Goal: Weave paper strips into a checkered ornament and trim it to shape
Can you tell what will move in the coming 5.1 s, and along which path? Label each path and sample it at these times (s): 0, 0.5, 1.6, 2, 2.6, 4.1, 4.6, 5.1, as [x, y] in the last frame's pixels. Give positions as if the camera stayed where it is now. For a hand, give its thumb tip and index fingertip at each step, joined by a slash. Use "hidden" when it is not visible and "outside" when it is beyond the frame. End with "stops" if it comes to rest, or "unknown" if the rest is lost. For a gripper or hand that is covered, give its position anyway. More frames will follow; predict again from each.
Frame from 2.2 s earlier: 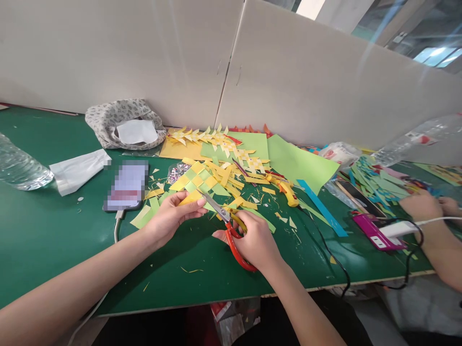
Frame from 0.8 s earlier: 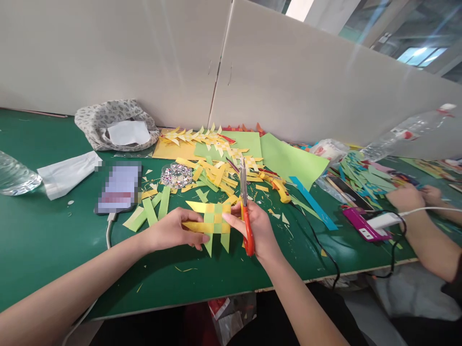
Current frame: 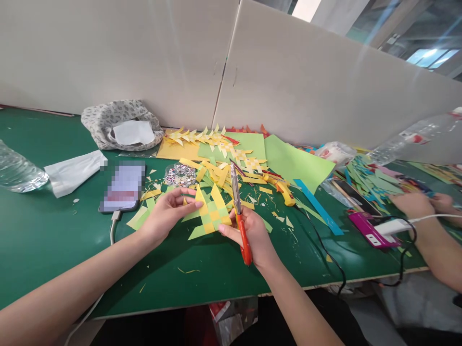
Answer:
scissors with red and yellow handles: [239, 214] [258, 208] [232, 216] [231, 219] [229, 218] [229, 218] [227, 221] [228, 216]
yellow-green woven paper ornament: [214, 214] [227, 210] [205, 210] [207, 213] [210, 216] [210, 220] stops
left hand: [202, 203]/[196, 195] [189, 189]/[194, 185] [197, 198]/[198, 198] [199, 201]/[200, 200] [202, 204]/[203, 203] [204, 208]/[205, 205] [205, 212]/[206, 209] [204, 212]/[206, 208]
right hand: [219, 227]/[231, 219] [233, 212]/[246, 211] [234, 219]/[242, 214] [234, 222]/[242, 216] [232, 224]/[237, 213] [230, 226]/[237, 211] [229, 227]/[232, 216] [230, 223]/[237, 213]

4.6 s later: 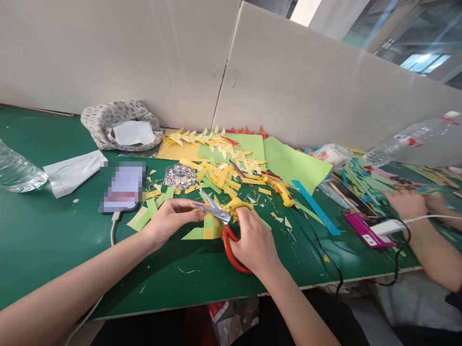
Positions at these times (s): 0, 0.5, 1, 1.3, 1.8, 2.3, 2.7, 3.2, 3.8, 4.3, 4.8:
scissors with red and yellow handles: [227, 221] [228, 217] [227, 219] [227, 220] [229, 218] [230, 219] [231, 218] [230, 220] [229, 222] [236, 212] [228, 220]
right hand: [229, 228]/[232, 216] [231, 224]/[237, 213] [230, 225]/[236, 217] [230, 227]/[236, 222] [230, 225]/[237, 215] [232, 225]/[238, 220] [234, 222]/[240, 214] [233, 224]/[239, 221] [232, 225]/[236, 225] [235, 217]/[244, 217] [231, 227]/[235, 222]

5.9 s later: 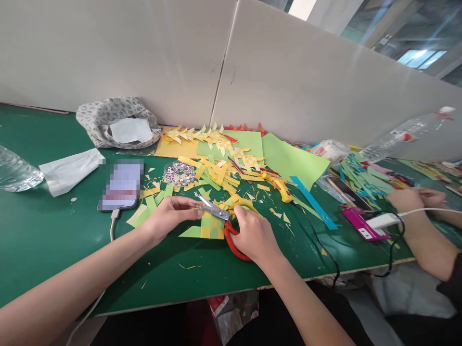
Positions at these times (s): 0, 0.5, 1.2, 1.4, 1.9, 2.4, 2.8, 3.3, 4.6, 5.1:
scissors with red and yellow handles: [227, 218] [227, 218] [221, 212] [218, 213] [207, 216] [229, 202] [225, 211] [218, 217] [241, 202] [231, 208]
yellow-green woven paper ornament: [212, 225] [211, 224] [211, 235] [211, 235] [209, 235] [213, 234] [212, 235] [209, 237] [209, 221] [202, 212]
left hand: [205, 213]/[206, 209] [205, 212]/[203, 209] [209, 218]/[208, 220] [208, 220]/[208, 222] [205, 222]/[204, 224] [211, 218]/[210, 219] [210, 216]/[210, 218] [206, 217]/[207, 219] [205, 204]/[205, 207] [203, 206]/[200, 198]
right hand: [233, 224]/[236, 220] [232, 224]/[234, 220] [216, 220]/[219, 212] [213, 222]/[217, 212] [215, 219]/[212, 215] [214, 215]/[223, 210] [216, 218]/[220, 211] [215, 223]/[217, 214] [221, 212]/[235, 210] [225, 214]/[237, 209]

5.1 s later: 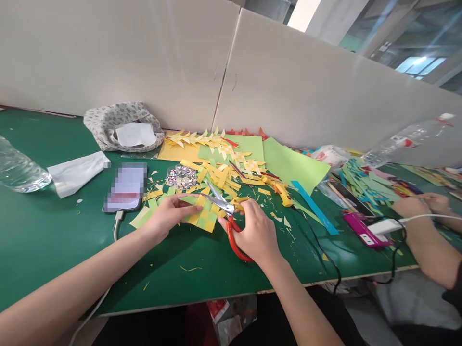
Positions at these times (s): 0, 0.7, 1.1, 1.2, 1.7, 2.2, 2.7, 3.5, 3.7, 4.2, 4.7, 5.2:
scissors with red and yellow handles: [232, 211] [226, 216] [227, 221] [227, 222] [228, 223] [229, 222] [238, 211] [225, 220] [224, 221] stops
yellow-green woven paper ornament: [204, 214] [205, 220] [205, 225] [206, 226] [206, 226] [205, 225] [204, 216] [206, 226] stops
left hand: [204, 208]/[201, 201] [206, 213]/[206, 207] [206, 217]/[206, 208] [206, 218]/[206, 208] [205, 218]/[202, 209] [206, 219]/[204, 208] [205, 211]/[202, 202] [206, 221]/[205, 208] [204, 220]/[204, 210] stops
right hand: [226, 217]/[237, 212] [225, 221]/[233, 218] [227, 224]/[235, 223] [228, 225]/[235, 224] [228, 226]/[237, 225] [231, 224]/[238, 227] [233, 216]/[246, 208] [227, 225]/[234, 219] [224, 225]/[233, 220] [224, 226]/[234, 222] [224, 228]/[235, 225] [225, 228]/[235, 227]

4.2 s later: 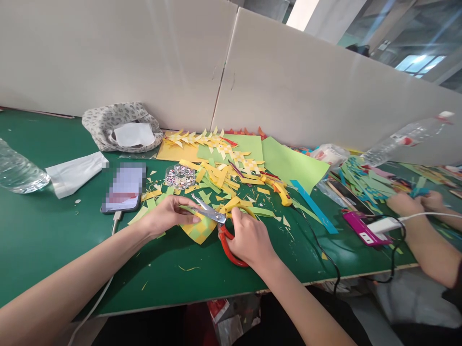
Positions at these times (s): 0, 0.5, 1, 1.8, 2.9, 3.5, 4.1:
scissors with red and yellow handles: [223, 222] [225, 225] [225, 223] [240, 210] [241, 207] [243, 205] [239, 210]
yellow-green woven paper ornament: [201, 226] [202, 228] [203, 227] [203, 218] [213, 227] [213, 221] [212, 226]
left hand: [200, 222]/[201, 211] [202, 223]/[202, 213] [203, 222]/[203, 212] [203, 212]/[200, 203] [208, 210]/[206, 214] [205, 210]/[202, 200] [204, 208]/[200, 202]
right hand: [223, 226]/[233, 221] [223, 228]/[234, 224] [224, 228]/[234, 226] [230, 215]/[240, 218] [223, 219]/[234, 214] [225, 215]/[236, 212] [222, 221]/[231, 216]

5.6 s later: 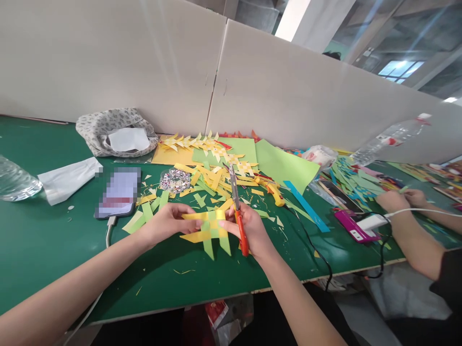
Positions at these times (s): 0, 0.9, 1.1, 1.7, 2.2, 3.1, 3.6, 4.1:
scissors with red and yellow handles: [237, 210] [244, 205] [229, 211] [222, 223] [221, 223] [219, 222] [220, 221] [222, 219]
yellow-green woven paper ornament: [214, 225] [186, 180] [181, 176] [184, 181] [193, 186] [192, 185] [191, 186] [185, 183]
left hand: [204, 221]/[199, 224] [182, 191]/[186, 192] [180, 193]/[178, 190] [191, 201]/[189, 190] [196, 207]/[197, 195] [196, 206]/[197, 195] [197, 206]/[197, 195] [191, 199]/[189, 195]
right hand: [219, 224]/[231, 216] [225, 212]/[238, 211] [216, 220]/[231, 220] [213, 230]/[227, 225] [210, 231]/[224, 224] [208, 231]/[228, 231] [208, 232]/[229, 230] [211, 228]/[233, 229]

